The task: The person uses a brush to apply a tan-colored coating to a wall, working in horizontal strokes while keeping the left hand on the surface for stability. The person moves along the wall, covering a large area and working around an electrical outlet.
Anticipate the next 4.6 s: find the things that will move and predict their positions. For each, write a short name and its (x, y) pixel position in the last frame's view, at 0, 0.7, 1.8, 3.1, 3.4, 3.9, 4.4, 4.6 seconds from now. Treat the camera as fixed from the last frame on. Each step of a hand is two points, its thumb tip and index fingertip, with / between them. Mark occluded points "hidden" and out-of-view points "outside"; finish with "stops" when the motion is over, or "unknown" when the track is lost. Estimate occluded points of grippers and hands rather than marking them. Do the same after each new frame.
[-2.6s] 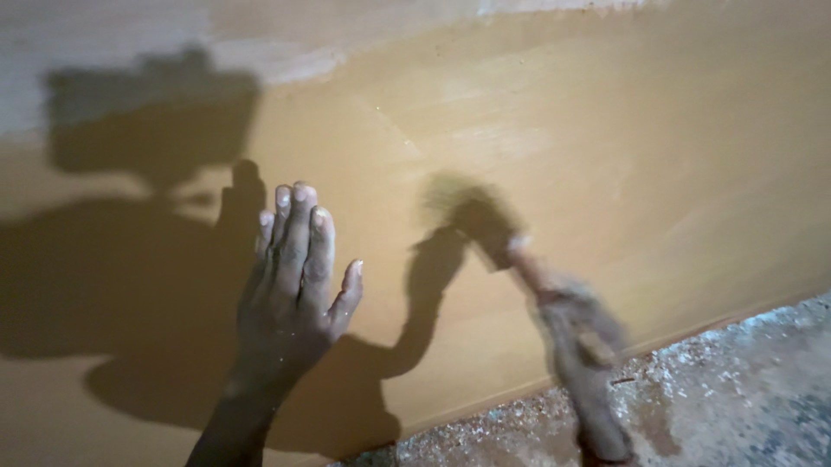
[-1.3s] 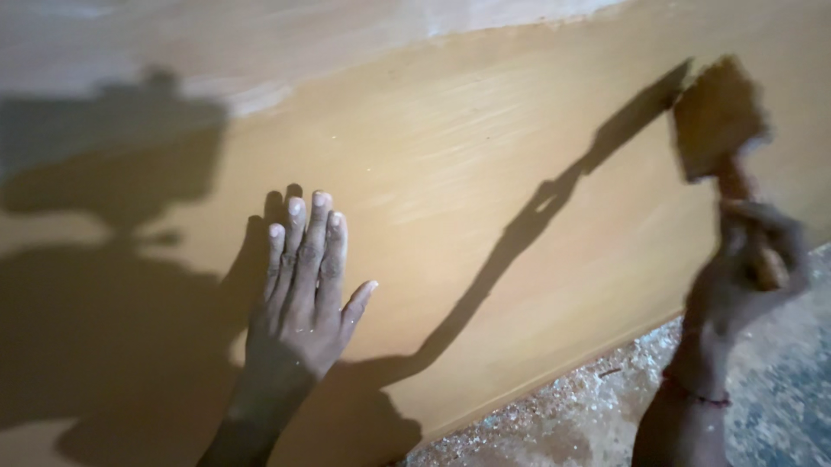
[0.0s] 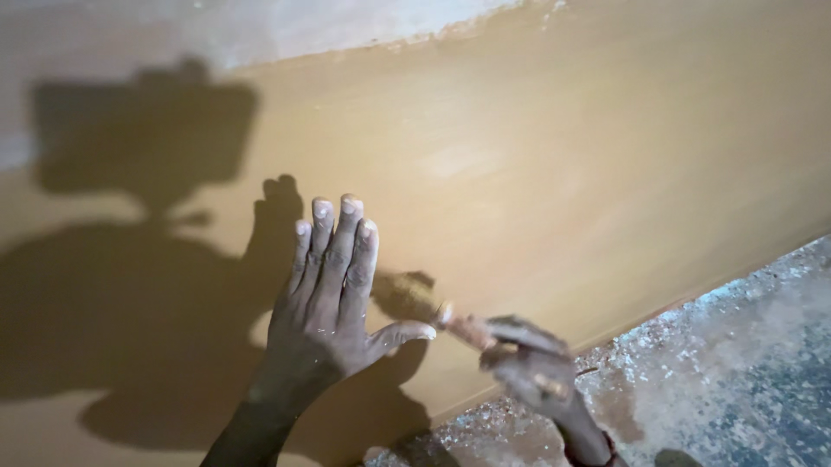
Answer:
wooden-handled paintbrush: (447, 317) (591, 246) (578, 284) outside (732, 136) (730, 135) (656, 213) (608, 248)
left hand: (426, 332)/(360, 223) (486, 280)/(452, 187) (558, 255)/(542, 164) (619, 220)/(624, 132) (635, 211)/(650, 132) (621, 214)/(651, 149) (677, 236)/(659, 147) (690, 216)/(687, 131)
right hand: (496, 359)/(501, 351) (624, 305)/(625, 299) (630, 326)/(633, 320) outside (755, 198)/(768, 182) (768, 187)/(769, 181) (691, 260)/(700, 243) (656, 284)/(661, 265)

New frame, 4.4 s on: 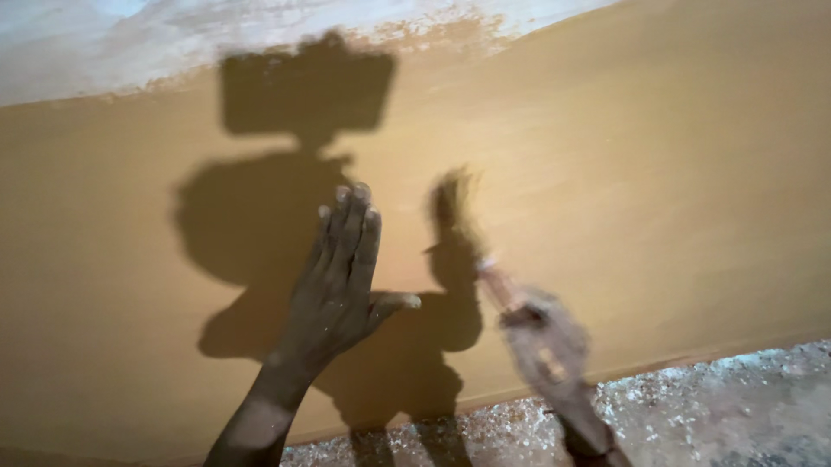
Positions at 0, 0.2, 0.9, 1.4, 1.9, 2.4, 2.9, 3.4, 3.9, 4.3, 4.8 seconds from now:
wooden-handled paintbrush: (487, 269) (435, 296) (632, 260) (590, 277) (766, 246) (707, 261) (808, 228) outside (713, 218) outside (679, 201)
left hand: (412, 302)/(372, 210) (439, 283)/(397, 198) (511, 272)/(489, 192) (471, 282)/(443, 203) (559, 254)/(547, 171) (672, 221)/(682, 135) (708, 204)/(727, 111) (662, 145)/(673, 38) (630, 134)/(641, 36) (589, 110)/(607, 33) (641, 111)/(687, 31)
right hand: (513, 325)/(521, 310) (480, 342)/(482, 324) (650, 317)/(655, 309) (635, 325)/(636, 315) (762, 288)/(762, 290) (743, 312)/(744, 298) (826, 277)/(830, 270) outside (775, 271)/(788, 254) outside (747, 255)/(761, 248)

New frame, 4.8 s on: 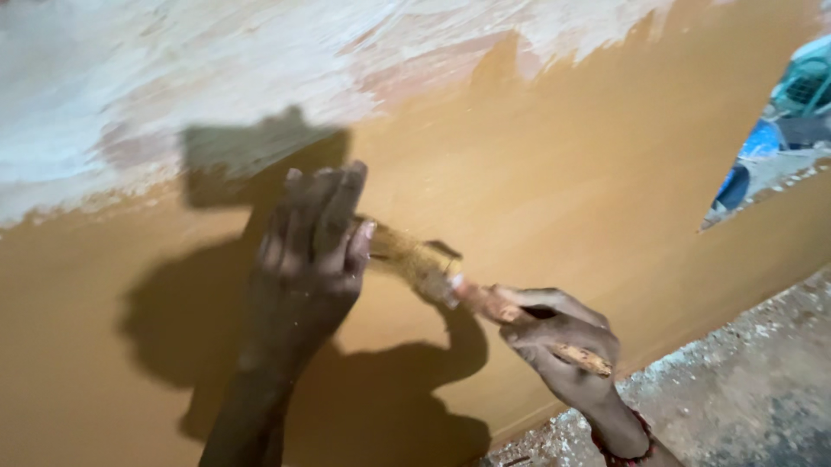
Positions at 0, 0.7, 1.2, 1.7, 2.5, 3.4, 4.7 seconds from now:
wooden-handled paintbrush: (457, 287) (804, 119) (696, 164) outside outside outside (660, 276)
left hand: (370, 227)/(358, 168) (450, 198)/(428, 111) (565, 162)/(585, 79) (580, 149)/(586, 77) (598, 158)/(629, 88) (604, 182)/(626, 114) (652, 218)/(648, 177)
right hand: (524, 327)/(526, 322) (806, 150)/(803, 158) (753, 199)/(751, 201) outside outside outside (721, 298)/(719, 297)

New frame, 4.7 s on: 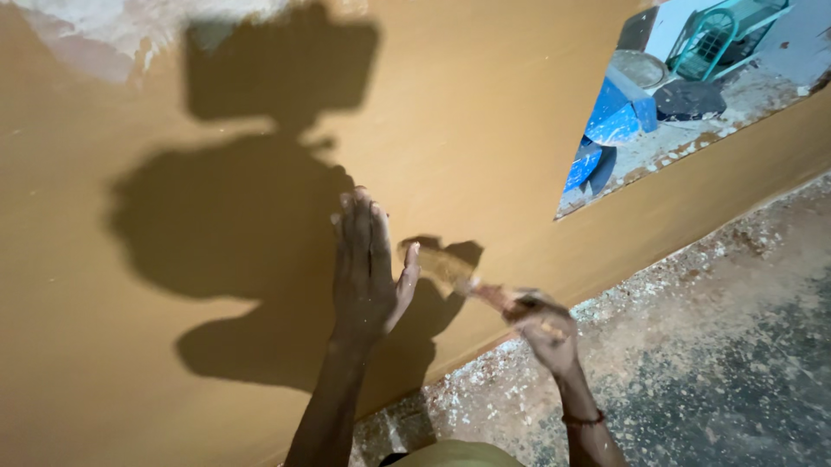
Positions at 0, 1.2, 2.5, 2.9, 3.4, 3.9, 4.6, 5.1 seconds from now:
wooden-handled paintbrush: (473, 285) (622, 210) (370, 200) (348, 174) (290, 194) (73, 316) (259, 249) (285, 274)
left hand: (412, 246)/(374, 208) (355, 267)/(298, 219) (105, 331)/outside outside outside outside outside outside
right hand: (526, 313)/(526, 312) (621, 254)/(619, 258) (422, 253)/(446, 255) (376, 223)/(384, 231) (333, 258)/(354, 273) (153, 368)/(168, 368) (280, 310)/(300, 309) (334, 332)/(341, 345)

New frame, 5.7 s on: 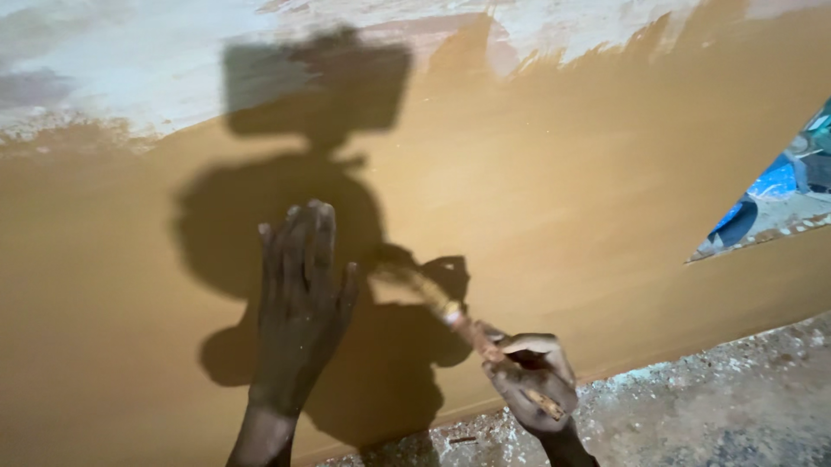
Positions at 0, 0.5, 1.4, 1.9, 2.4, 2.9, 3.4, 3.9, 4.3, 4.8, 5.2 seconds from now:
wooden-handled paintbrush: (454, 315) (655, 271) (591, 268) (390, 281) (474, 217) (409, 247) (236, 298) (454, 288) (244, 351) (284, 307) (492, 283)
right hand: (503, 368)/(510, 357) (651, 318)/(655, 323) (575, 318)/(573, 327) (449, 326)/(452, 326) (488, 267)/(511, 270) (441, 313)/(450, 319) (275, 384)/(289, 377) (446, 348)/(444, 362) (277, 415)/(275, 423) (313, 346)/(313, 328) (492, 329)/(494, 332)

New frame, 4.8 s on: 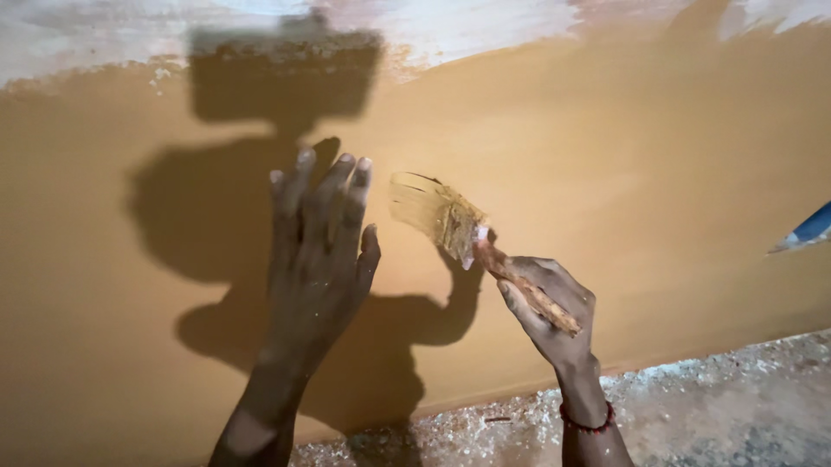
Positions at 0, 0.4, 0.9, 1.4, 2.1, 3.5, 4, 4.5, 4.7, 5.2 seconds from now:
wooden-handled paintbrush: (478, 245) (678, 236) (461, 271) (603, 254) (500, 236) (260, 265) (421, 232) (269, 219) (419, 234) (205, 261)
left hand: (365, 229)/(360, 166) (353, 233)/(350, 175) (296, 208)/(289, 148) (201, 201)/(177, 142) (183, 226)/(157, 164) (35, 251)/outside (9, 214)/outside outside (15, 243)/outside outside
right hand: (504, 283)/(512, 265) (674, 278)/(677, 281) (487, 327)/(492, 317) (590, 309)/(595, 308) (510, 294)/(510, 297) (300, 318)/(302, 320) (418, 273)/(414, 276) (311, 277)/(311, 279) (432, 285)/(433, 287) (257, 316)/(257, 319)

